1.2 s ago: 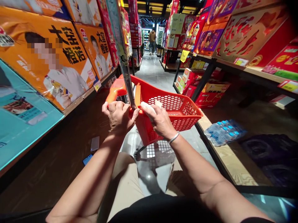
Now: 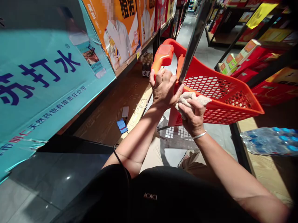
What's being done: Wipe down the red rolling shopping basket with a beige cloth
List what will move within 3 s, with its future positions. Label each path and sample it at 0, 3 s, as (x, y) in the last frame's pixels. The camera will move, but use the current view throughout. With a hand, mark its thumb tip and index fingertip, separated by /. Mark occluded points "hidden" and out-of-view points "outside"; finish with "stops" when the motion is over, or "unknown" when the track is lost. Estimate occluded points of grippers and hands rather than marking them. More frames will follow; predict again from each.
beige cloth: (191, 101) (192, 118)
right hand: (179, 112)/(175, 107) (186, 122)/(187, 116)

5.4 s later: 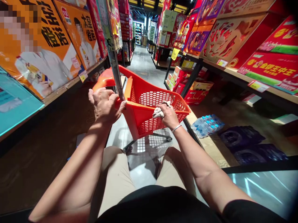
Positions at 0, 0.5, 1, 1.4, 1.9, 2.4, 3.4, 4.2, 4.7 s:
red rolling shopping basket: (147, 107) (143, 104) (136, 102) (137, 102) (136, 102) (134, 103) (130, 103) (130, 104) (134, 103)
beige cloth: (161, 111) (176, 114) (168, 120) (154, 112) (158, 120) (154, 129) (146, 114) (169, 121) (166, 120)
left hand: (126, 104)/(120, 99) (122, 102)/(114, 88) (134, 112)/(134, 102) (131, 113)/(139, 105) (134, 114)/(139, 106) (133, 115)/(137, 106) (131, 116)/(134, 107) (132, 113)/(134, 107) (135, 115)/(135, 104)
right hand: (162, 115)/(156, 107) (177, 116)/(176, 112) (170, 122)/(168, 120) (153, 121)/(148, 114) (156, 126)/(153, 124) (154, 136)/(152, 136) (142, 124)/(135, 119) (167, 121)/(167, 118) (167, 122)/(166, 117)

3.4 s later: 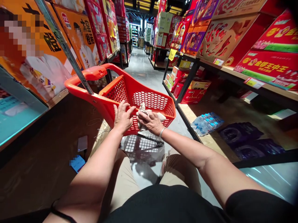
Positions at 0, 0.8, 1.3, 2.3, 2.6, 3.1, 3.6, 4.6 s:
red rolling shopping basket: (131, 103) (131, 105) (135, 103) (137, 104) (137, 103) (138, 106) (140, 103) (148, 103)
beige cloth: (147, 114) (170, 120) (167, 119) (165, 122) (163, 123) (169, 126) (168, 120) (165, 127)
left hand: (132, 116)/(136, 108) (134, 114)/(135, 108) (136, 116)/(136, 105) (153, 123)/(154, 116) (152, 122)/(152, 116) (157, 126)/(158, 121) (159, 119)/(157, 118) (155, 120)/(151, 119)
right hand: (144, 124)/(136, 119) (168, 120)/(167, 117) (168, 121)/(166, 116) (164, 123)/(165, 122) (166, 126)/(165, 123) (169, 129)/(171, 127) (166, 125)/(164, 120) (163, 133)/(160, 127)

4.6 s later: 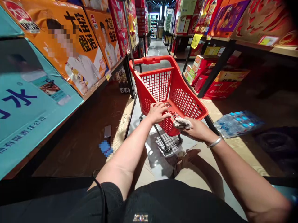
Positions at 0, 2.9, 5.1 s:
red rolling shopping basket: (165, 96) (150, 95) (147, 97)
beige cloth: (183, 123) (175, 117) (177, 133)
left hand: (172, 115)/(167, 114) (163, 119)/(161, 116) (166, 128)/(161, 128)
right hand: (180, 129)/(177, 123) (176, 121)/(173, 119) (178, 127)/(179, 125)

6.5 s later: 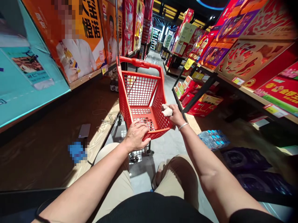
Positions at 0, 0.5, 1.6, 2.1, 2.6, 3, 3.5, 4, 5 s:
red rolling shopping basket: (142, 102) (146, 104) (156, 106) (154, 103) (151, 105) (146, 105) (147, 106) (152, 107) (155, 105)
beige cloth: (167, 111) (160, 121) (157, 135) (163, 132) (167, 117) (159, 120) (157, 115) (177, 101) (157, 112)
left hand: (150, 138)/(149, 134) (143, 131)/(141, 128) (150, 137)/(148, 120) (152, 135)/(157, 128) (153, 139)/(156, 132) (149, 137)/(143, 133) (142, 131)/(134, 131) (151, 133)/(144, 134) (143, 132)/(143, 124)
right hand: (169, 116)/(165, 109) (163, 129)/(157, 119) (149, 139)/(146, 139) (165, 138)/(160, 132) (166, 122)/(166, 115) (158, 129)/(157, 123) (154, 119)/(154, 115) (172, 103)/(173, 104) (156, 116)/(154, 112)

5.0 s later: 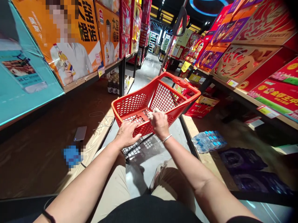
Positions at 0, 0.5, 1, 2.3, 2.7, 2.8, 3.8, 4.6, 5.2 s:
beige cloth: (154, 114) (146, 125) (160, 121) hidden (152, 115) (169, 108) (175, 106) (166, 126) (170, 124)
left hand: (140, 134)/(140, 126) (135, 135)/(140, 126) (141, 133)/(141, 127) (136, 127)/(136, 126) (134, 126)/(135, 125) (132, 125)/(133, 127) (141, 123)/(141, 115) (136, 121)/(135, 114) (134, 121)/(134, 114)
right hand: (152, 118)/(151, 114) (146, 134)/(142, 131) (156, 124)/(159, 120) unknown

